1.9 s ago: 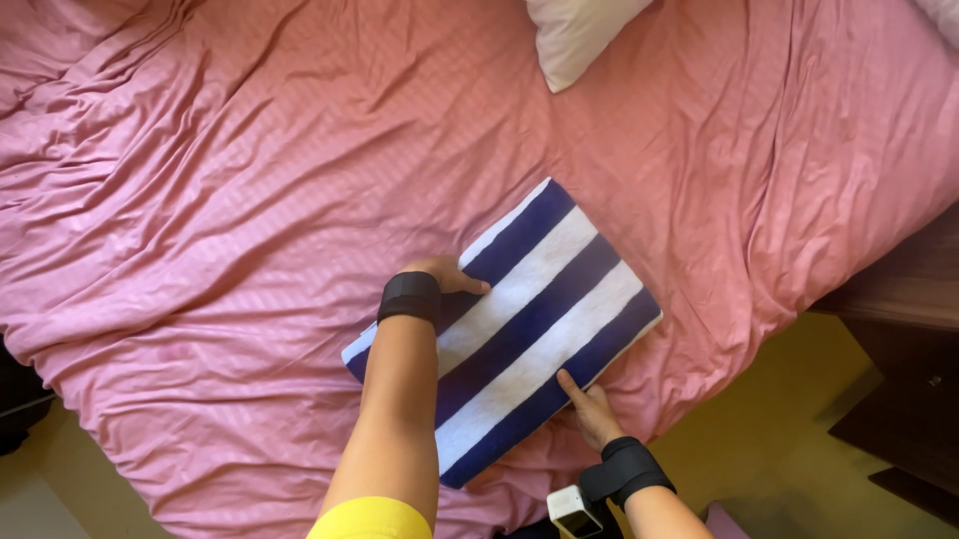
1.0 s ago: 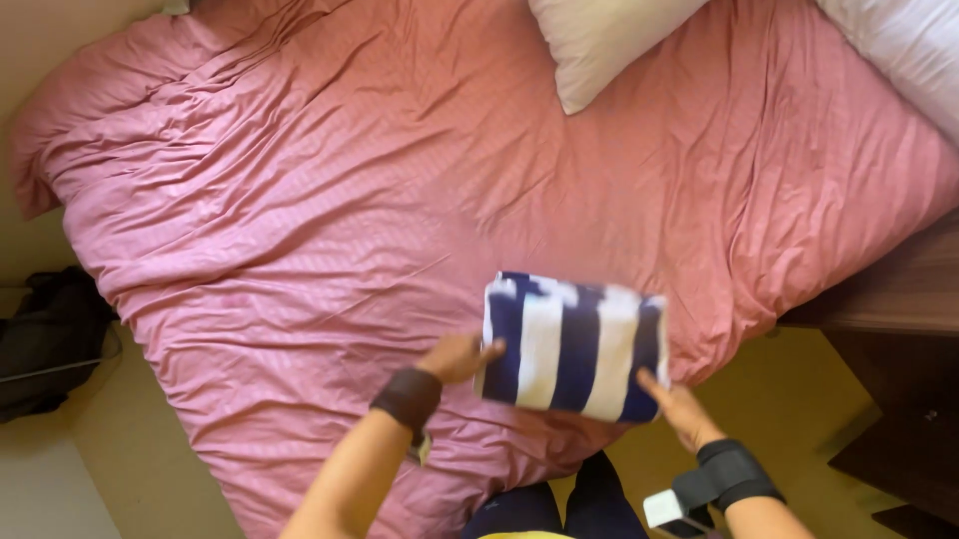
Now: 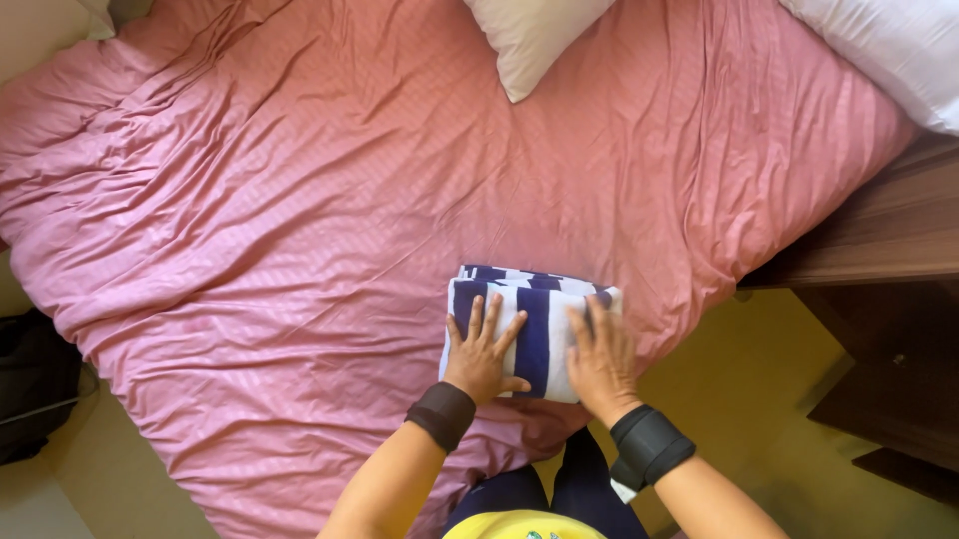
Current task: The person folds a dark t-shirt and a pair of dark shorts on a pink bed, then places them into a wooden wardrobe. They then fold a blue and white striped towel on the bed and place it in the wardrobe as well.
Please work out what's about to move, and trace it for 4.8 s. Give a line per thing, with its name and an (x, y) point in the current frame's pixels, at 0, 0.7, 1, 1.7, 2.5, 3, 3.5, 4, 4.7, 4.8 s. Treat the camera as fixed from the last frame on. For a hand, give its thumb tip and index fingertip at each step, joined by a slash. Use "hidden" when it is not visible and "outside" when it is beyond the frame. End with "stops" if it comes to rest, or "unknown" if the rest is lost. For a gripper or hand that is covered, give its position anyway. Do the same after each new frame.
blue and white striped towel: (533, 334) (529, 303) (528, 264) (521, 278) (681, 411) outside outside outside outside outside
left hand: (531, 390)/(523, 311) (518, 401)/(530, 319) (509, 389)/(524, 311) (513, 343)/(515, 298) (490, 326)/(483, 336) (883, 301)/(827, 276) outside outside outside outside
right hand: (573, 353)/(579, 306) (535, 406)/(539, 313) (530, 398)/(536, 308) (527, 368)/(537, 296) (657, 360)/(627, 361) outside/(922, 380) outside outside outside outside

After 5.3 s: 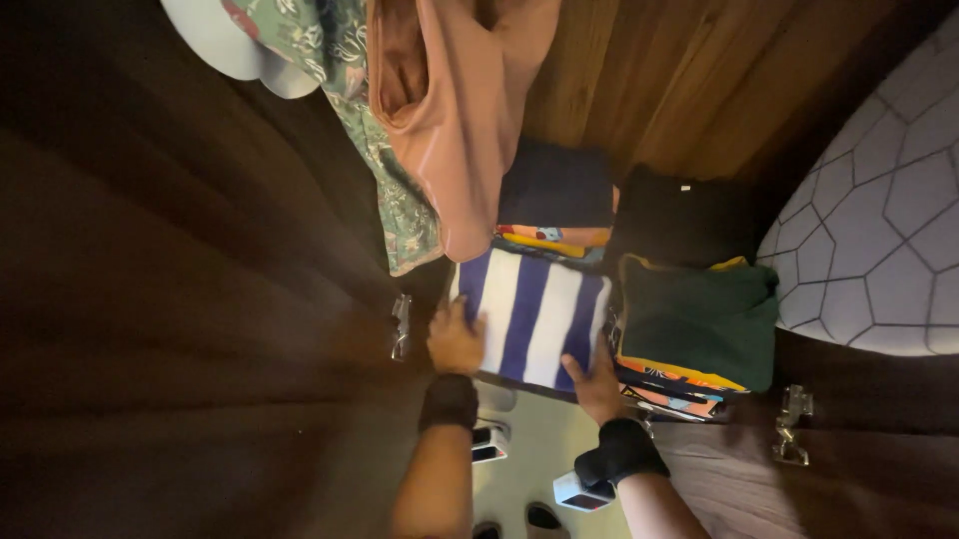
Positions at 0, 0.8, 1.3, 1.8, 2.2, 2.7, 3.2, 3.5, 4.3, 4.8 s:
blue and white striped towel: (529, 317) (507, 279) (481, 310) stops
wooden wardrobe door with metal handle: (839, 487) (839, 487) (839, 487) (839, 487) (839, 487) outside (795, 277) (713, 255) (661, 257) (868, 304)
left hand: (483, 319)/(462, 298) (498, 355)/(498, 313) (457, 409)/(468, 390) (466, 407)/(473, 402) (533, 433)/(526, 415) outside/(828, 462) (670, 411)/(646, 357) (579, 346)/(550, 318) (539, 504)/(523, 474) outside/(653, 526)
right hand: (566, 355)/(600, 330) (543, 378)/(521, 335) (520, 390)/(521, 373) (556, 391)/(555, 382) (712, 423)/(743, 427) (706, 443)/(765, 419) (689, 473)/(709, 441) (728, 498)/(746, 477) (676, 515)/(701, 485) (645, 524)/(673, 485)

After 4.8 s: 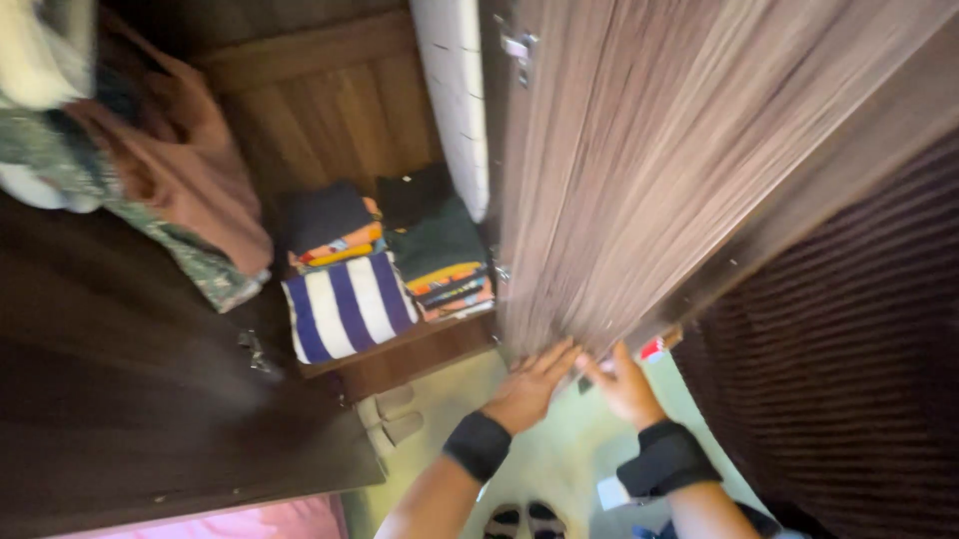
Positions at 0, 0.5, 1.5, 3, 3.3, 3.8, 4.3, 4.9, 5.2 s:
wooden wardrobe door with metal handle: (652, 172) (600, 177) (709, 215) hidden hidden hidden hidden hidden hidden
left hand: (544, 389)/(574, 348) (537, 363)/(542, 318) (446, 376)/(450, 340) outside outside outside outside outside outside
right hand: (576, 367)/(592, 343) (564, 343)/(585, 330) (517, 372)/(520, 355) (205, 509)/(201, 471) (201, 510)/(188, 470) (195, 502)/(182, 470) (188, 501)/(164, 454) (186, 508)/(159, 470) (169, 507)/(137, 472)

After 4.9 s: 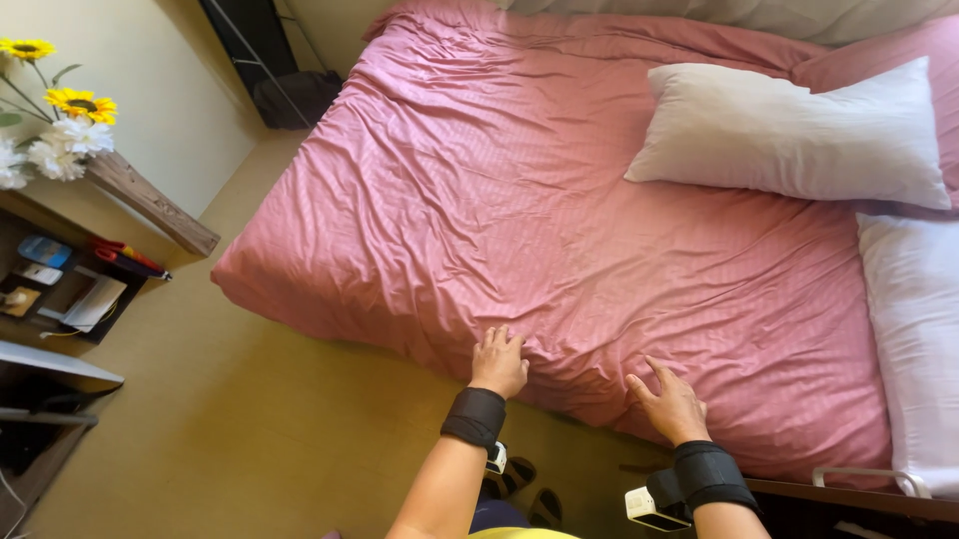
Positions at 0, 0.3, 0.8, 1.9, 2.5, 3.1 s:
left hand: (525, 364)/(522, 339) (525, 362)/(517, 342) (516, 364)/(507, 342) (523, 358)/(494, 310) (537, 352)/(502, 307) (535, 357)/(511, 304)
right hand: (628, 378)/(650, 355) (628, 367)/(650, 340) (620, 355)/(640, 324) (624, 357)/(660, 313) (621, 352)/(654, 316) (614, 350)/(654, 308)

